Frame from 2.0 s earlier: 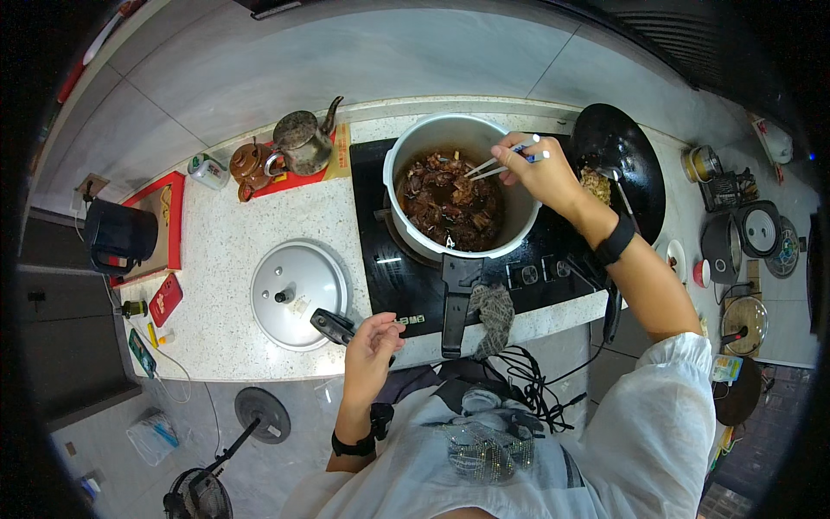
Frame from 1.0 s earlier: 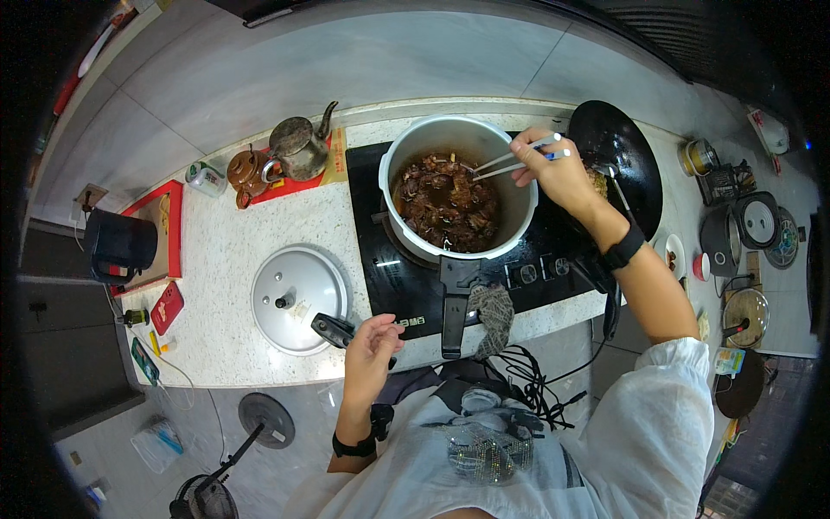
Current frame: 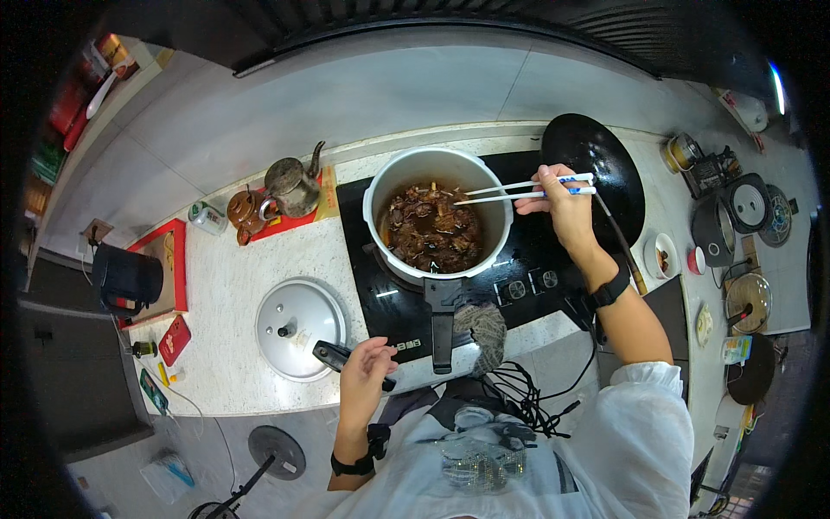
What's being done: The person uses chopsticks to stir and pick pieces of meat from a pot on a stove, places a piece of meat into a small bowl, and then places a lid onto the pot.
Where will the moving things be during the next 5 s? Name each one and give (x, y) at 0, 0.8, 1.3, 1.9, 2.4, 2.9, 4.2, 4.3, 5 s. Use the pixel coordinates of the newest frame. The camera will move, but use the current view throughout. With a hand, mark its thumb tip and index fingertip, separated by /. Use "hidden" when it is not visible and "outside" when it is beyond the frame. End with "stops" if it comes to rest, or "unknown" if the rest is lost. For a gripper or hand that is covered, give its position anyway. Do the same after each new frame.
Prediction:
white chopsticks with blue pattern: (525, 191) (608, 217) (699, 293) (682, 281) (718, 267) (518, 228) (468, 201) (471, 199) (498, 183)
dark brown meat piece: (449, 205) (549, 171) (690, 257) (675, 259) hidden hidden hidden hidden hidden
left hand: (385, 353)/(386, 341) (387, 340)/(385, 327) (465, 328)/(450, 313) (501, 370)/(482, 357) (432, 369)/(414, 359) (444, 357)/(430, 332) (445, 368)/(439, 341) stops
right hand: (544, 165)/(536, 179) (656, 233)/(644, 236) (713, 302)/(708, 299) (689, 277)/(684, 278) (740, 285)/(732, 275) (520, 222)/(517, 224) (467, 190)/(468, 196) (466, 186)/(467, 193) (504, 166)/(499, 176)

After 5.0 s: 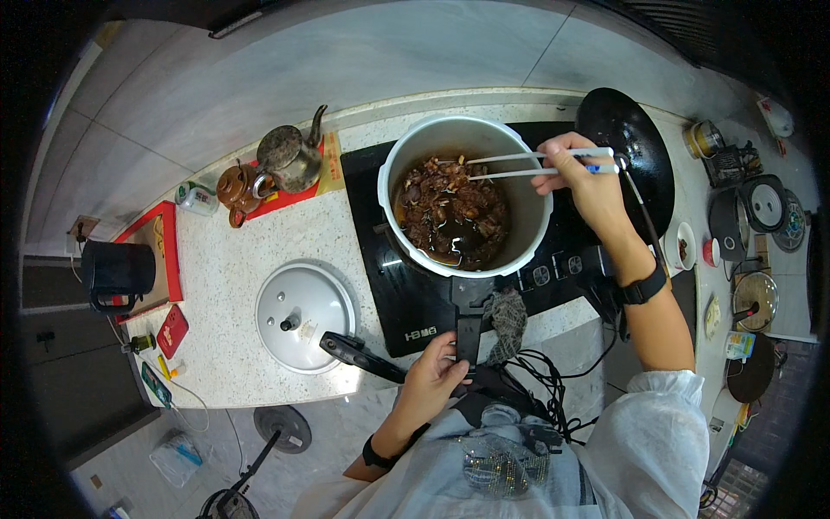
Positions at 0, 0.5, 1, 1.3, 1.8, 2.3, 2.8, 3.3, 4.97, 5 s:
white chopsticks with blue pattern: (539, 165) (503, 192) (499, 198) (491, 195) (500, 176) (529, 165) (512, 174) (514, 161) (504, 159) (503, 161)
right hand: (548, 146)/(540, 156) (501, 190)/(500, 194) (492, 195)/(494, 199) (482, 187)/(476, 190) (504, 146)/(499, 162) (535, 145)/(530, 157) (517, 147)/(512, 160) (529, 132)/(519, 146) (508, 142)/(502, 151) (506, 145)/(500, 152)

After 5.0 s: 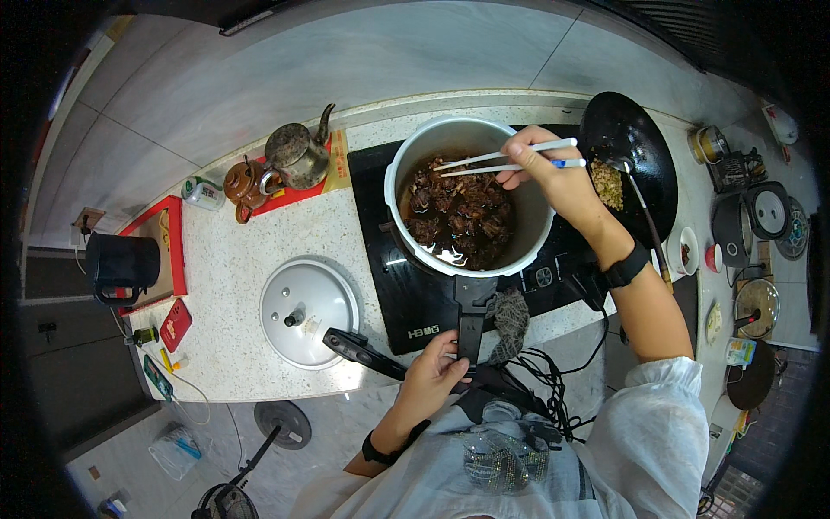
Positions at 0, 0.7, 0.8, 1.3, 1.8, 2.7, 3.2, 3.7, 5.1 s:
white chopsticks with blue pattern: (508, 162) (491, 169) (500, 166) (492, 171) (534, 161) (624, 188) (737, 278) (703, 276) (509, 229)
small brown meat piece: hidden hidden hidden hidden (465, 173) (529, 139) (726, 224) (694, 254) hidden
left hand: (467, 362)/(462, 331) (466, 361)/(462, 332) (466, 362)/(462, 332) (467, 362)/(463, 333) (467, 360)/(464, 331) (418, 336)/(412, 310) (385, 311)/(373, 288) (461, 352)/(433, 329) (471, 367)/(456, 336)
right hand: (512, 147)/(506, 154) (495, 145)/(492, 161) (506, 139)/(501, 155) (483, 155)/(484, 166) (536, 140)/(532, 153) (678, 192)/(662, 191) (754, 305)/(748, 298) (714, 276)/(708, 277) (499, 229)/(501, 231)

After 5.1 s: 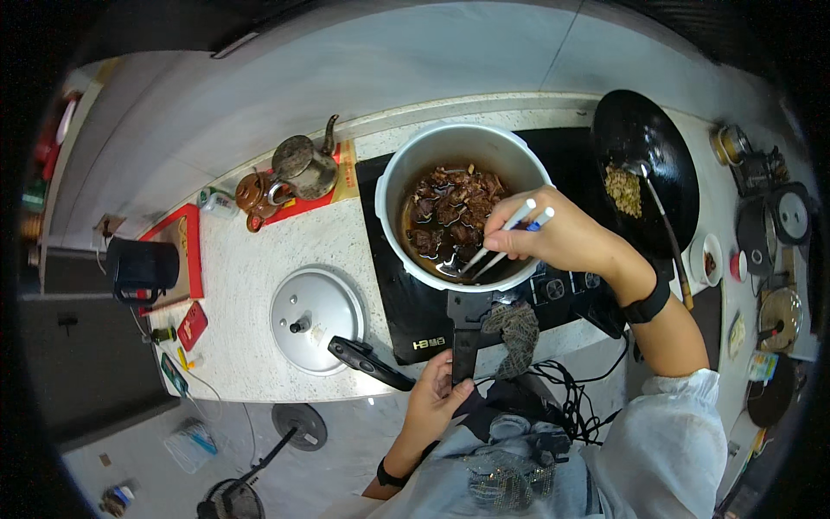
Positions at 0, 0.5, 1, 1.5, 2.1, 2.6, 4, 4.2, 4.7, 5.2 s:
white chopsticks with blue pattern: (504, 241) (485, 212) (470, 207) (476, 210) (474, 204) (523, 200) (525, 186) (537, 176) (518, 219) (494, 190)
right hand: (492, 242)/(496, 244) (474, 207)/(478, 209) (447, 199)/(457, 203) (457, 202)/(467, 211) (457, 198)/(469, 210) (513, 187)/(518, 193) (526, 173)/(528, 181) (536, 159)/(537, 168) (510, 209)/(515, 215) (488, 181)/(489, 186)

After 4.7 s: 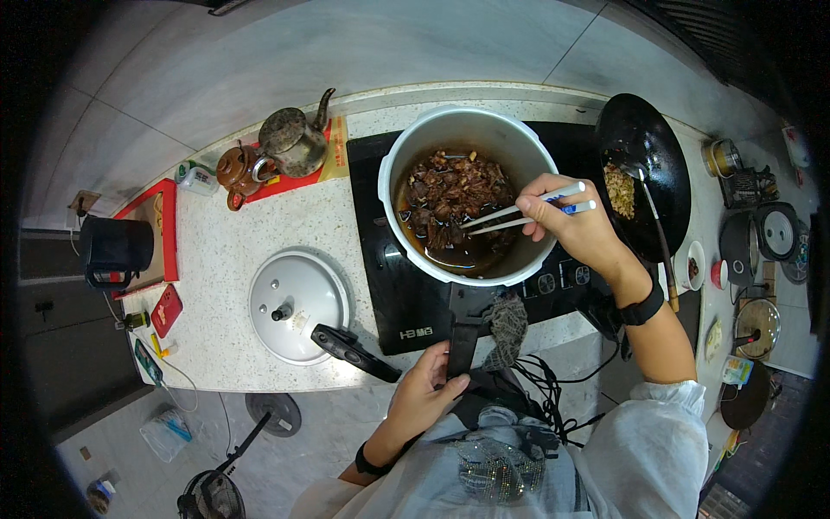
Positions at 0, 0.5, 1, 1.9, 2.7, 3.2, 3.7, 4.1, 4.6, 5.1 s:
white chopsticks with blue pattern: (527, 213) (504, 181) (507, 182) (497, 166) (524, 156) (553, 166) (523, 200) (561, 198) (561, 190) (559, 203)
right hand: (520, 202)/(523, 209) (499, 172)/(498, 176) (504, 169)/(501, 177) (501, 151)/(494, 156) (519, 142)/(518, 146) (558, 144)/(551, 152) (525, 175)/(520, 186) (555, 177)/(554, 189) (559, 166)/(559, 181) (555, 179)/(556, 197)

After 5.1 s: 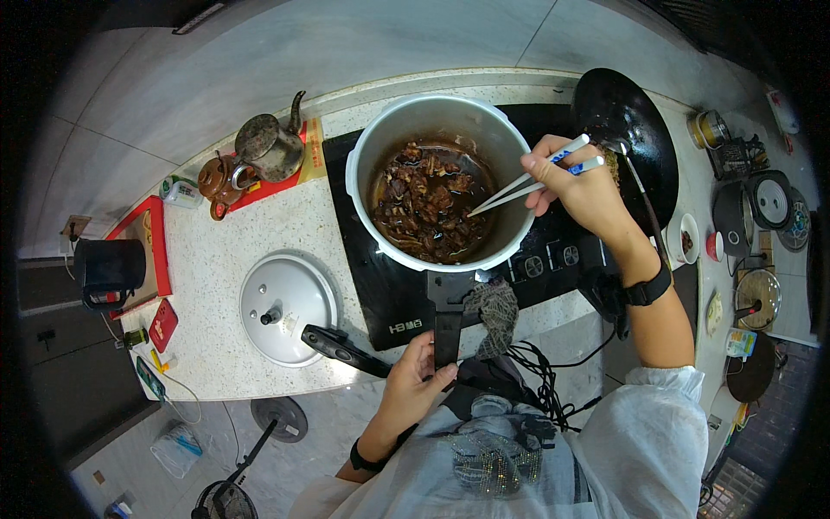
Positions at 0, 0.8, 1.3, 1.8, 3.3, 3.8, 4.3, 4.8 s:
white chopsticks with blue pattern: (533, 182) (519, 191) (537, 183) (521, 201) (514, 192) (506, 182) (523, 167) (521, 175)
right hand: (525, 157)/(530, 175) (503, 174)/(508, 188) (529, 167)/(534, 187) (511, 199)/(513, 197) (505, 193)/(510, 188) (492, 176)/(502, 179) (512, 159)/(519, 165) (506, 172)/(512, 169)

